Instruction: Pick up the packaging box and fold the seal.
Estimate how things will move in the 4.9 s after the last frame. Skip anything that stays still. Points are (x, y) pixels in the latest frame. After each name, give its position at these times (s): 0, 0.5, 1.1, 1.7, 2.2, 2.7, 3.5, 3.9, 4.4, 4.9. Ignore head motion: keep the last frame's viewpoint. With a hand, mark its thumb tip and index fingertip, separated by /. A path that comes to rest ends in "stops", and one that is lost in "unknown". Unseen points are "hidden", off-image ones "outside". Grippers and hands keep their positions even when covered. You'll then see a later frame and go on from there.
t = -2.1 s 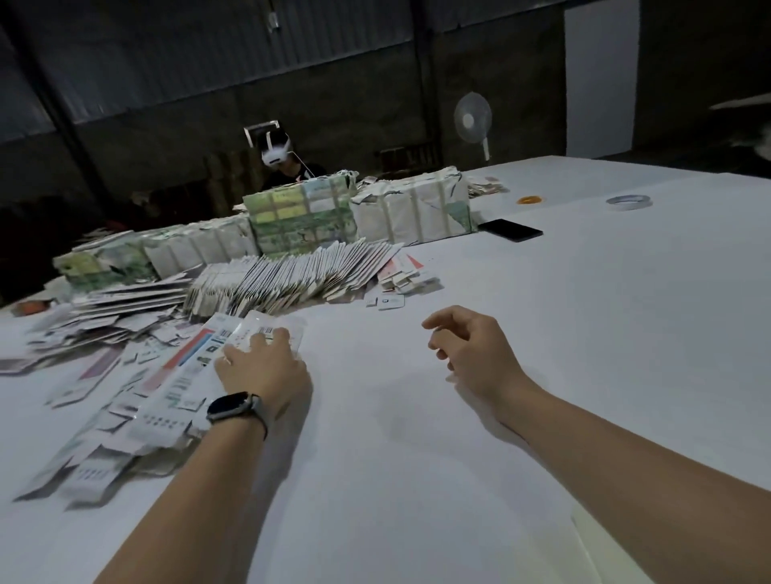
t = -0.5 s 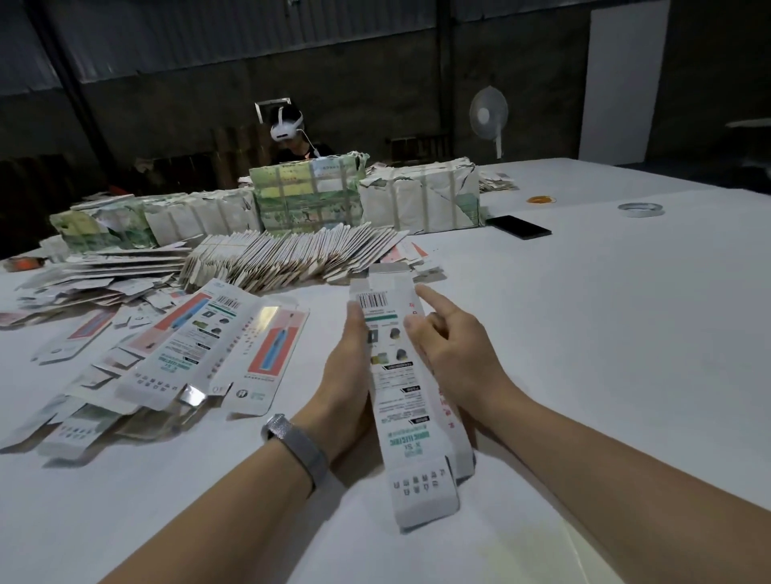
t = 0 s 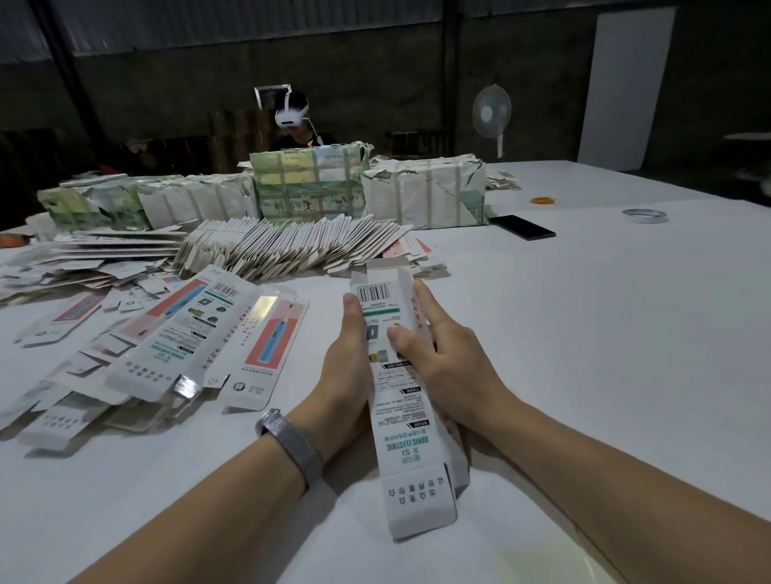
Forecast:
white and pink toothbrush box: (407, 397) (412, 397) (424, 403) (427, 403) (429, 408) (429, 409) (429, 413) (434, 425) (439, 433) (436, 433)
left hand: (351, 291)/(406, 312) (365, 294)/(403, 306) (394, 307)/(408, 296) (400, 308)/(416, 301) (399, 311)/(414, 307) (400, 308)/(404, 293) (406, 313)/(413, 312) (416, 324)/(426, 320) (424, 329)/(429, 329) (429, 330)/(432, 330)
right hand: (390, 327)/(409, 271) (405, 324)/(392, 273) (424, 309)/(413, 283) (425, 311)/(414, 303) (425, 313)/(426, 297) (425, 313)/(426, 288) (426, 315)/(419, 307) (424, 307)/(427, 317) (429, 323)/(435, 327) (423, 325)/(431, 328)

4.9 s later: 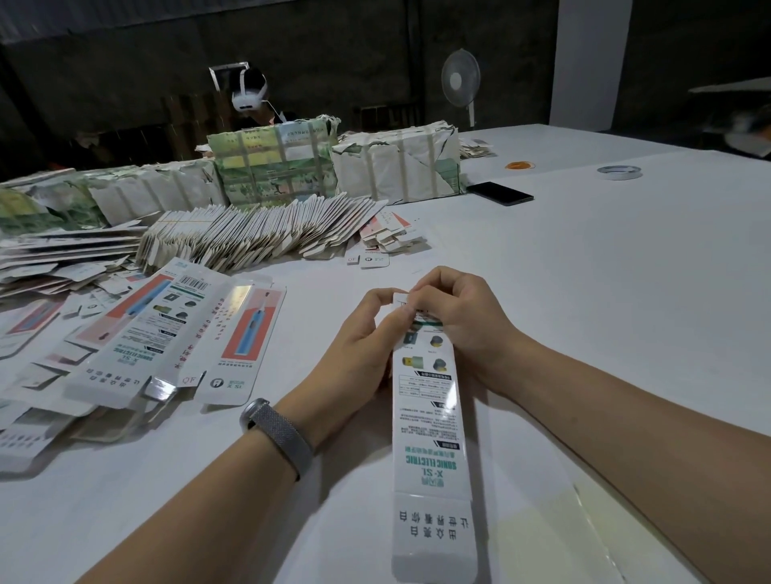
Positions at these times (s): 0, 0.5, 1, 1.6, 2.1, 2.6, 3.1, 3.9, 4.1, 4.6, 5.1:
white and pink toothbrush box: (428, 409) (423, 407) (426, 412) (419, 410) (426, 394) (426, 391) (424, 390) (428, 348) (465, 314) outside outside
left hand: (412, 304)/(416, 304) (407, 301)/(418, 295) (414, 304)/(410, 277) (410, 305)/(410, 288) (393, 293)/(391, 284) (389, 291)/(389, 285) (391, 288)/(390, 286) (368, 279)/(351, 272) (377, 280)/(358, 264) (406, 303)/(408, 291) (429, 344)/(442, 345)
right hand: (406, 299)/(415, 302) (409, 294)/(413, 297) (414, 289)/(414, 293) (415, 289)/(413, 293) (413, 281)/(414, 274) (408, 284)/(423, 282) (410, 283)/(423, 281) (367, 338)/(367, 281) (416, 316)/(411, 255) outside (677, 285)/(676, 275)

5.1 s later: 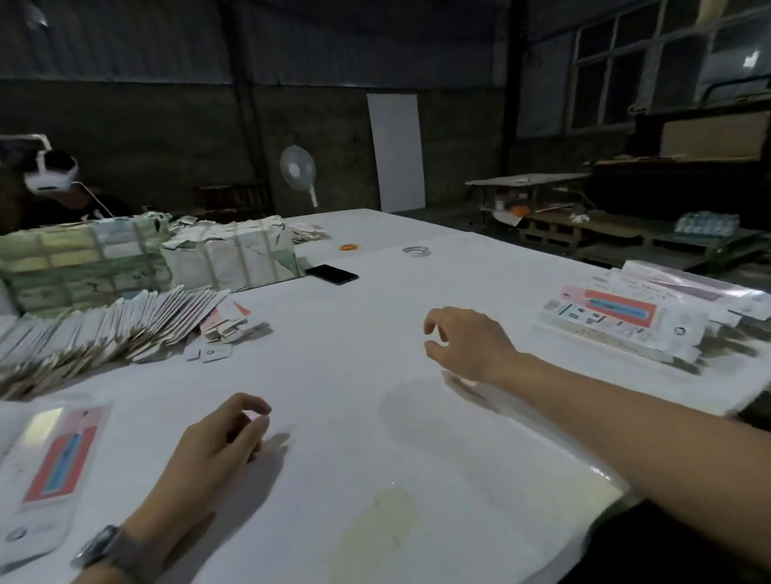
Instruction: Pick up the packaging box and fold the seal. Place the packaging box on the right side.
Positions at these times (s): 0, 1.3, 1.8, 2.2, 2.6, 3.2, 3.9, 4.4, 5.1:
white and pink toothbrush box: (51, 476) (97, 436) (162, 395) (164, 438) (154, 443) (160, 447) (180, 450) (182, 459) (186, 463)
left hand: (262, 424)/(272, 422) (117, 442)/(118, 410) (157, 390)/(158, 354) (128, 378)/(206, 370) (153, 370)/(219, 371) (205, 379)/(207, 386) (163, 381)/(206, 388) (167, 379)/(188, 369) (185, 387)/(197, 369)
right hand: (426, 339)/(426, 332) (226, 405)/(210, 406) (231, 366)/(216, 373) (213, 380)/(199, 384) (198, 390)/(199, 374) (208, 371)/(208, 360) (208, 385)/(213, 351) (206, 392)/(211, 354) (223, 382)/(209, 368)

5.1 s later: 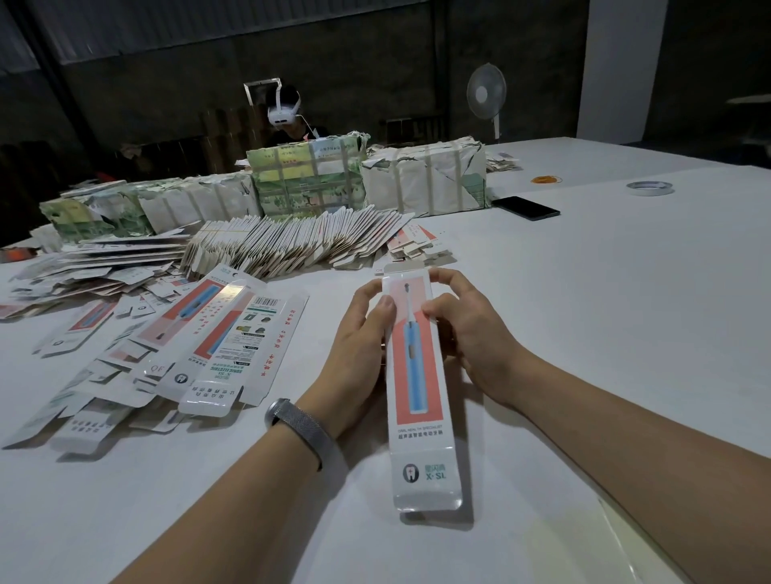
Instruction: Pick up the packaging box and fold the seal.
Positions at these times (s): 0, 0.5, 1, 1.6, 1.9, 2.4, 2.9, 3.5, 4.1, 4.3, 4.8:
white and pink toothbrush box: (417, 379) (418, 388) (421, 390) (421, 386) (421, 390) (426, 397) (429, 405) (433, 412) (426, 413) stops
left hand: (388, 296)/(398, 281) (393, 297)/(403, 286) (401, 301)/(411, 289) (393, 300)/(395, 281) (396, 302)/(403, 287) (407, 303)/(410, 292) (417, 312)/(419, 299) (428, 322)/(424, 304) (431, 325)/(424, 298) stops
right hand: (426, 300)/(411, 283) (426, 296)/(412, 290) (425, 295)/(421, 260) (422, 293)/(424, 273) (424, 298)/(421, 283) (429, 287)/(430, 294) (430, 297)/(429, 301) (426, 298)/(436, 309) (431, 294)/(423, 302) (433, 295)/(425, 301) (438, 301)/(430, 302)

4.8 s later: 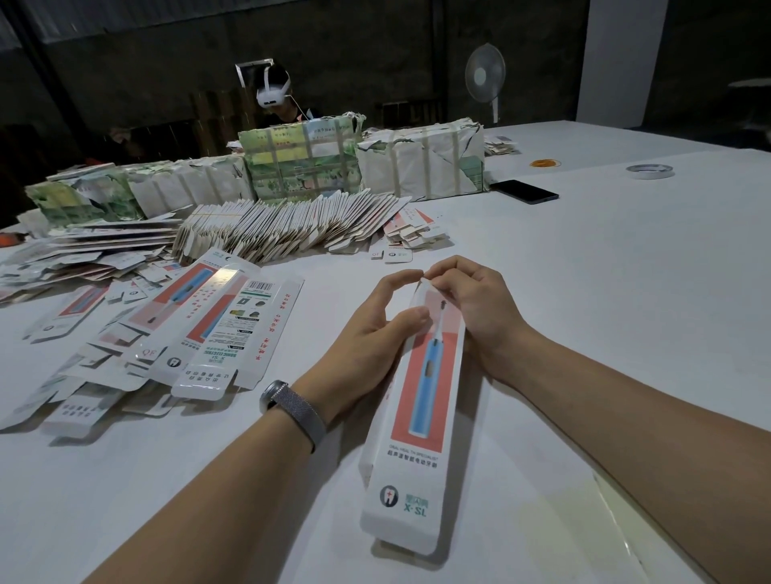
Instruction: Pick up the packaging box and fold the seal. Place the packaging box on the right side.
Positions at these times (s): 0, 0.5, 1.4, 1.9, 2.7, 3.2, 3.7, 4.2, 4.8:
white and pink toothbrush box: (422, 400) (412, 396) (411, 382) (414, 379) (435, 355) outside outside outside hidden
white and pink toothbrush box: (239, 337) (239, 337) (239, 337) (239, 337) (239, 337) (239, 337) (239, 337) (239, 337) (231, 319)
left hand: (428, 307)/(425, 277) (422, 303)/(421, 280) (395, 293)/(392, 268) (394, 291)/(389, 266) (391, 279)/(374, 268) (443, 309)/(423, 304) (442, 328)/(438, 306) (384, 301)/(395, 300) (286, 321)/(281, 296)
right hand: (435, 283)/(428, 283) (436, 278)/(425, 283) (424, 280)/(424, 265) (421, 281)/(433, 278) (395, 282)/(401, 255) (696, 325)/(683, 267) outside (435, 302)/(418, 290) (436, 310)/(423, 312)

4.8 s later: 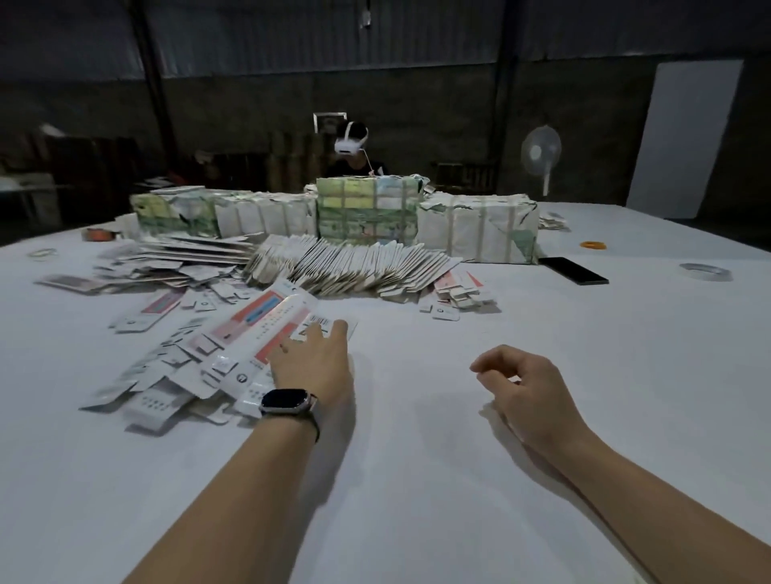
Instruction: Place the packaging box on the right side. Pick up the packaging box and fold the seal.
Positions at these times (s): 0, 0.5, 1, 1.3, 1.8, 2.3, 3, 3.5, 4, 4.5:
white and pink toothbrush box: (301, 349) (349, 361) (461, 362) (479, 397) (517, 400) (485, 413) (493, 405) (496, 403) (492, 406) (488, 412)
left hand: (340, 357)/(338, 333) (369, 366)/(364, 338) (442, 341)/(436, 289) (443, 341)/(462, 343) (472, 344)/(490, 369) (449, 352)/(475, 364) (443, 332)/(482, 341) (459, 331)/(482, 338) (470, 337)/(466, 342) (451, 336)/(446, 324)
right hand: (484, 375)/(473, 376) (486, 374)/(473, 374) (491, 337)/(477, 338) (499, 339)/(473, 338) (489, 330)/(464, 319) (484, 349)/(479, 321) (469, 351)/(456, 329) (465, 362)/(459, 329) (471, 358)/(455, 330) (468, 357)/(445, 337)

